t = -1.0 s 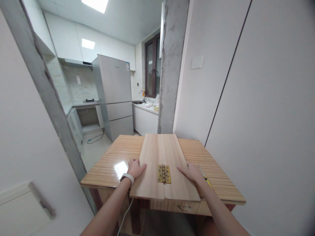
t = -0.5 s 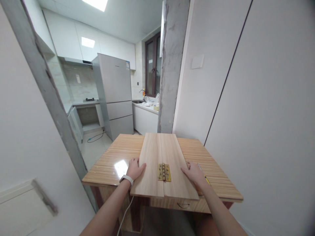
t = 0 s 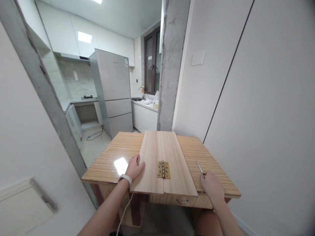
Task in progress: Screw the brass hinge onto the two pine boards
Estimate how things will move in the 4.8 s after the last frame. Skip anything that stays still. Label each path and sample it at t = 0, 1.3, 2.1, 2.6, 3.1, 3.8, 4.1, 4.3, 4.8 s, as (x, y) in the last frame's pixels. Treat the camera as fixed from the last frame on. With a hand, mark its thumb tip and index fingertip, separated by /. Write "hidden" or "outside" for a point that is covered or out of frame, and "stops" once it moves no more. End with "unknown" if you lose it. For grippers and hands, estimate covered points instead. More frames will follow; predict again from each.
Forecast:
pine boards with brass hinge: (162, 157) (162, 157) (180, 157) (191, 162) (194, 164) (195, 164) (195, 165) (195, 164) (186, 160)
yellow and black screwdriver: (203, 174) (181, 171) (202, 169) (216, 174) (221, 178) (221, 179) (220, 178) (220, 178) (210, 173)
left hand: (143, 163)/(140, 156) (142, 167)/(141, 160) (165, 169)/(164, 162) (178, 179)/(176, 168) unknown
right hand: (203, 175)/(206, 177) (182, 173)/(183, 173) (202, 170)/(204, 171) (215, 175)/(218, 176) (220, 179)/(224, 180) (220, 179)/(225, 178) (221, 178)/(225, 177) (221, 176)/(225, 176) (210, 174)/(213, 172)

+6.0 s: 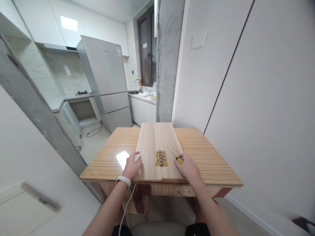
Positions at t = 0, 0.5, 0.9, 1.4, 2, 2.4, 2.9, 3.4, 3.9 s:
yellow and black screwdriver: (177, 157) (176, 158) (177, 158) (172, 149) (166, 149) (160, 148) (156, 145) stops
left hand: (140, 159)/(140, 153) (140, 160)/(140, 153) (144, 157)/(143, 151) (151, 157)/(153, 153) stops
right hand: (177, 160)/(179, 158) (176, 161)/(179, 160) (178, 162)/(181, 163) (175, 152)/(175, 152) (169, 150)/(168, 151) (158, 147)/(161, 146) (153, 145)/(156, 142) (154, 145)/(155, 142) (153, 142)/(156, 137)

